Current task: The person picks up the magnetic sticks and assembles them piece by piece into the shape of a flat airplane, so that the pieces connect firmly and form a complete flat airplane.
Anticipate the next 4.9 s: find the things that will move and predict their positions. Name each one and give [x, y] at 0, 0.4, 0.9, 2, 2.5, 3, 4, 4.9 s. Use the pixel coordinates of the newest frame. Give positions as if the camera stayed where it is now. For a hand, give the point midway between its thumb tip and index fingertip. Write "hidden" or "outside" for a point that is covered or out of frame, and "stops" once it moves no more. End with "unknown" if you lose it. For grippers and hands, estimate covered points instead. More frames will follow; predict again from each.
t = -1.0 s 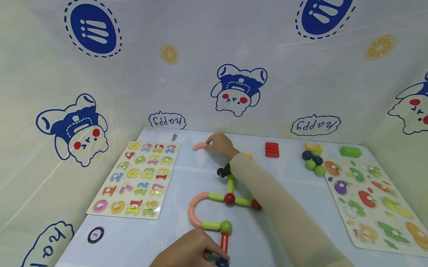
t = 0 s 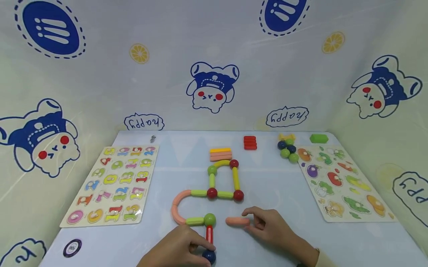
curved pink magnetic stick: [237, 221] [237, 227] [232, 261] stops
left hand: [211, 258] [211, 257] [211, 255] [212, 256] [221, 265] stops
right hand: [242, 223] [240, 231] [236, 265] [230, 263] [232, 262] [250, 213] [253, 147] [287, 150]

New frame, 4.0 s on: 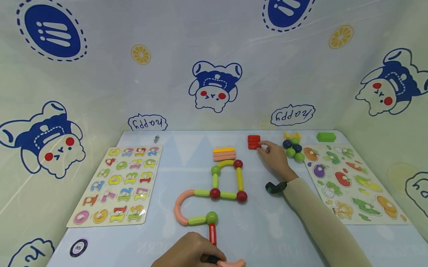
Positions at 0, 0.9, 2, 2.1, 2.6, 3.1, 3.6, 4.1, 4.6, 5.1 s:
green magnetic ball: [290, 153] [291, 152] [257, 218] [254, 233] [248, 255] [248, 258] stops
left hand: outside outside outside outside outside [233, 263] [245, 258] stops
right hand: [258, 147] [292, 149] [257, 219] [255, 234] [248, 255] [248, 258] [254, 210] [259, 148] [252, 148] [230, 158]

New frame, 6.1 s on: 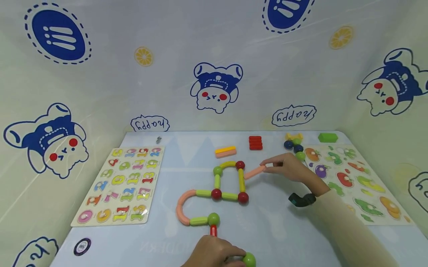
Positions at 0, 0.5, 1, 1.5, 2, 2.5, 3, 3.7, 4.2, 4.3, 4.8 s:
long pink magnetic stick: [255, 172] [258, 230] [252, 234] [247, 232] [250, 236] stops
green magnetic ball: [300, 156] [300, 156] [300, 156] [300, 156] [300, 156] [300, 156] [302, 155] [268, 189] [248, 212] stops
left hand: [247, 262] [248, 263] [248, 262] [250, 262] [250, 265] [251, 266] outside outside outside outside [231, 239]
right hand: [261, 169] [261, 217] [249, 221] [244, 220] [247, 214] [303, 157] [302, 155] [267, 191] [245, 215] [244, 215] [248, 207]

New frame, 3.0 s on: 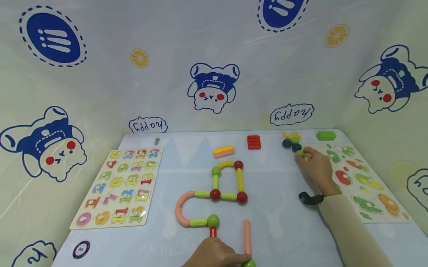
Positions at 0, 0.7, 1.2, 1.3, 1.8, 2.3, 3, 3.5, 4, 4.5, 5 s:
green magnetic ball: [300, 154] [266, 189] [246, 213] [246, 214] [246, 215] [246, 215] [246, 215] [246, 215] [246, 215] [246, 215] [245, 221]
short red magnetic stick: [254, 148] [254, 148] [254, 148] [254, 148] [254, 148] [254, 148] [256, 149] [248, 157] [232, 207] [232, 214] [230, 220]
left hand: outside outside outside outside [229, 240] [214, 222] stops
right hand: [300, 153] [266, 191] [243, 215] [243, 215] [247, 207] [256, 151] [258, 151] [251, 161] [236, 209] [234, 216] [232, 224]

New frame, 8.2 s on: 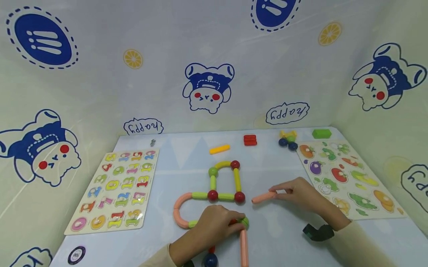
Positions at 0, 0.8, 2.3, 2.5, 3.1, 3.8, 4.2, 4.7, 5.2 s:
long pink magnetic stick: [265, 197] [258, 213] stops
long orange-yellow magnetic stick: [219, 150] [219, 150] [221, 148] [231, 153] [265, 188] [260, 200] stops
right hand: [271, 195] [267, 207] [228, 151] [238, 155] [273, 191] [269, 204] [266, 206] [268, 197] [296, 144]

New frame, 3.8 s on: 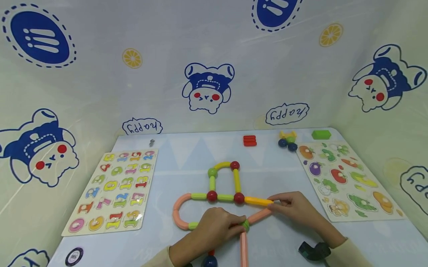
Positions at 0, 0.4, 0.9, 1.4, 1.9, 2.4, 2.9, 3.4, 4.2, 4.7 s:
dark blue magnetic ball: [292, 147] [292, 147] [292, 147] [292, 147] [292, 149] [282, 196] [278, 207] stops
left hand: [247, 227] [247, 226] [247, 226] [246, 227] [246, 227] [247, 227] [246, 227] [246, 227] [257, 226] [259, 220]
right hand: [268, 206] [266, 207] [267, 198] [295, 145] [292, 149] [283, 194] [277, 205] stops

